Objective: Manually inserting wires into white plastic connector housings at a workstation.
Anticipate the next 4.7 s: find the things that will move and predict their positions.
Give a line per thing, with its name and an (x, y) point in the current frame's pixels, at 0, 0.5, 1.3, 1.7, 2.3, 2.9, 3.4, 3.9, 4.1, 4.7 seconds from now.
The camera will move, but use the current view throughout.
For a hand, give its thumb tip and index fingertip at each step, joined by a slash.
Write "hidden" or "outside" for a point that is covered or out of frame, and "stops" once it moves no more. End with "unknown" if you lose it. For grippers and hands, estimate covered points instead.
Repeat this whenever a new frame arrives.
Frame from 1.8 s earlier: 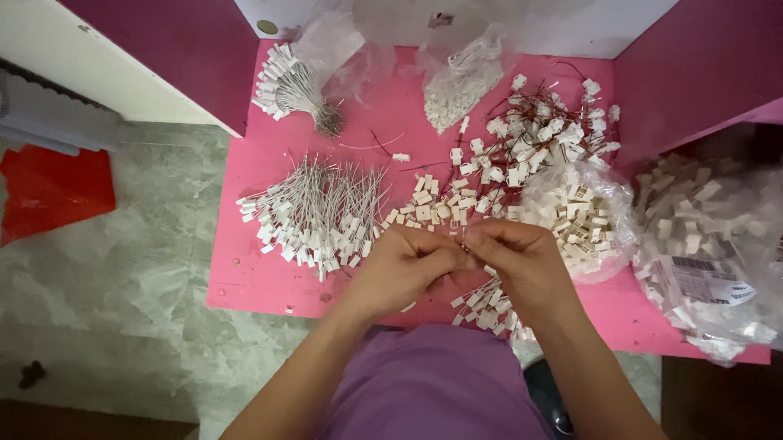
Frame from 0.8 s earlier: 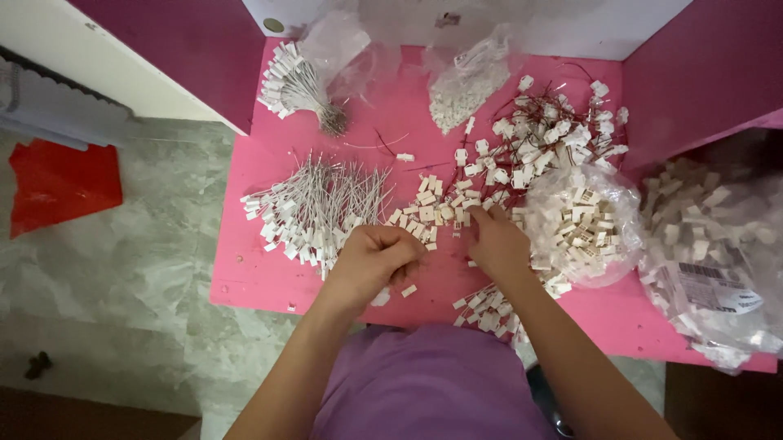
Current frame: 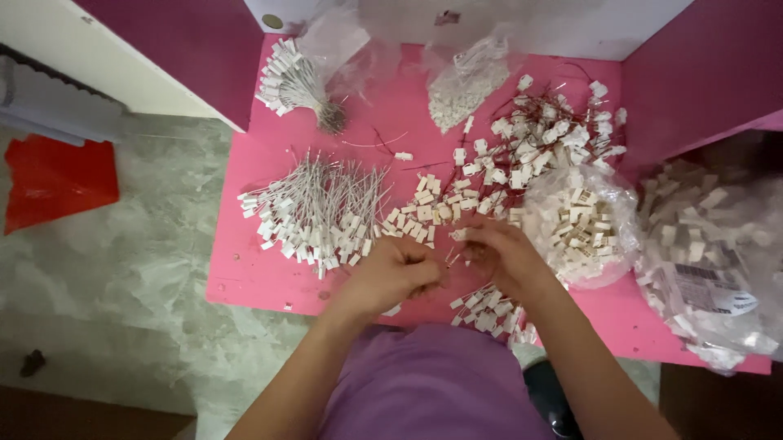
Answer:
white connector with red wires: (393, 307) (400, 308) (398, 307) (399, 305) (400, 304) (404, 296) (428, 250) (447, 278) (438, 270) (419, 272)
cream plastic connector housing: (460, 235) (472, 244) (475, 247) (474, 238) (466, 240) (462, 246) (478, 256) (484, 251) (472, 242) (459, 236)
left hand: (437, 272)/(443, 284) (442, 268)/(445, 285) (435, 262)/(439, 275) (443, 262)/(447, 280) (440, 256)/(444, 273) (446, 262)/(453, 272) (405, 213)/(406, 211) (415, 201)/(402, 196) (423, 197)/(419, 195) (444, 227)/(449, 216)
right hand: (477, 230)/(466, 220) (485, 236)/(467, 235) (487, 241)/(469, 239) (490, 232)/(472, 226) (473, 242)/(454, 234) (471, 245)/(454, 236) (483, 249)/(474, 252) (492, 248)/(484, 249) (473, 237)/(465, 244) (460, 223)/(453, 232)

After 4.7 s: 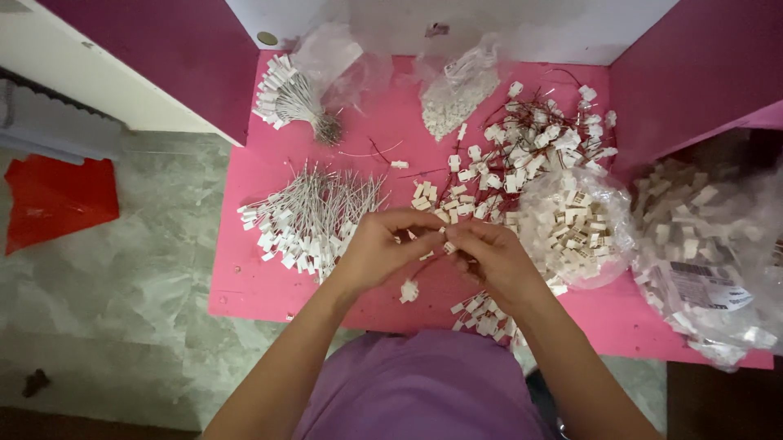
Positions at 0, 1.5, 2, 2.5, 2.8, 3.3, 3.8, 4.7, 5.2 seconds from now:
white connector with red wires: (414, 282) (405, 260) (433, 310) (423, 314) (476, 312) (464, 337) (457, 305) (440, 309) (453, 265)
cream plastic connector housing: (449, 247) (456, 247) (437, 269) (450, 260) (462, 256) (450, 278) (478, 257) (470, 256) (470, 245)
white two-wire lead with plug: hidden hidden (395, 239) (402, 227) (406, 205) (388, 209) (425, 287) (429, 291) (395, 311)
left hand: (435, 238)/(440, 226) (387, 232)/(390, 231) (390, 245)/(392, 233) (370, 243)/(365, 222) (384, 226)/(385, 215) (378, 187)/(389, 187) (438, 262)/(447, 266) (446, 266)/(450, 281) (437, 274)/(446, 283)
right hand: (452, 233)/(446, 242) (463, 233)/(456, 236) (432, 249)/(428, 252) (432, 240)/(437, 259) (447, 235)/(436, 249) (432, 253)/(417, 265) (468, 227)/(457, 231) (464, 228)/(457, 233) (473, 222)/(462, 229)

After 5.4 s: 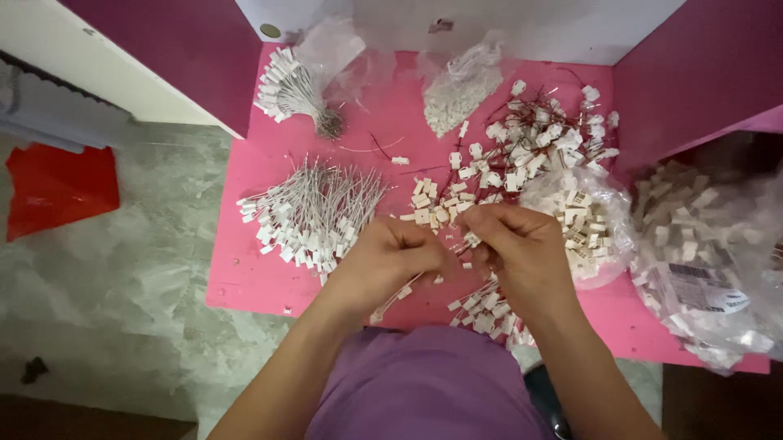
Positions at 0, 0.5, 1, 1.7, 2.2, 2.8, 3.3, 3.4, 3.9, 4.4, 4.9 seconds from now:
white connector with red wires: (440, 276) (439, 290) hidden hidden hidden hidden (451, 293) (457, 296) (461, 290) (460, 286) (453, 288)
cream plastic connector housing: (472, 240) (473, 242) (461, 244) (474, 260) (480, 269) (488, 272) (484, 263) (485, 266) (485, 265) stops
white two-wire lead with plug: (396, 297) (399, 299) (410, 294) (398, 311) (440, 281) (453, 287) (434, 282) (436, 284) hidden hidden hidden
left hand: (441, 263)/(445, 276) (444, 266)/(447, 284) (449, 255)/(460, 263) (450, 254)/(456, 269) (397, 218)/(396, 215) (450, 236)/(450, 233) (471, 252)/(478, 242) (475, 255)/(478, 239) (476, 258)/(476, 245) (475, 256)/(482, 238) (475, 250)/(477, 231)
right hand: (476, 217)/(464, 222) (474, 217)/(465, 223) (462, 226)/(458, 220) (452, 225)/(449, 223) (486, 250)/(483, 270) (494, 260)/(495, 273) (485, 250)/(484, 255) (486, 249)/(488, 252) (489, 251)/(478, 260) (492, 245)/(485, 248) (489, 242)/(482, 246)

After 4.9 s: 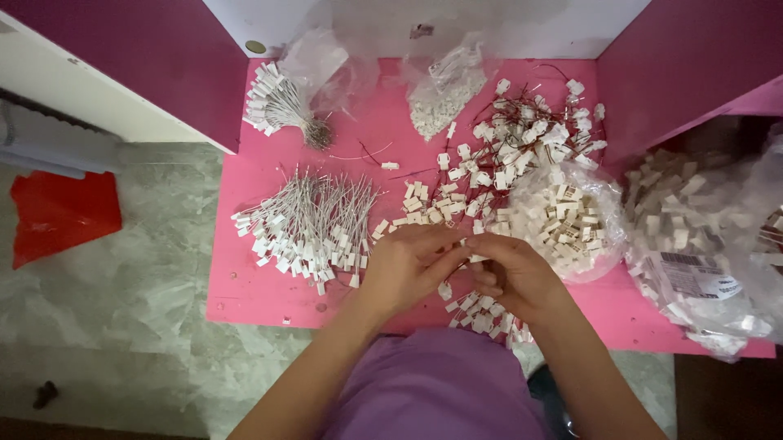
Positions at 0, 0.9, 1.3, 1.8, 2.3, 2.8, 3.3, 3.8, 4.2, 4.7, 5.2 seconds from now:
cream plastic connector housing: hidden hidden hidden hidden hidden (450, 258) (458, 245) (445, 242) (433, 267) hidden hidden
white connector with red wires: hidden hidden hidden hidden hidden hidden (429, 149) (428, 217) (408, 245) (402, 281) (428, 290)
left hand: (463, 251)/(463, 231) (458, 263)/(461, 247) (466, 262)/(463, 248) (474, 323)/(483, 293) (418, 284)/(417, 274) (440, 156)/(437, 149) (440, 152)/(434, 139) (408, 209)/(412, 211) (403, 229)/(409, 229) (419, 227)/(424, 227) (434, 242)/(439, 240)
right hand: (478, 241)/(473, 245) (480, 240)/(479, 244) (479, 240)/(474, 247) (537, 264)/(548, 261) (446, 237)/(452, 229) (451, 248)/(448, 241) (450, 219)/(432, 223) (441, 213)/(431, 215) (433, 227)/(413, 241) (446, 248)/(437, 232) (460, 216)/(447, 220)

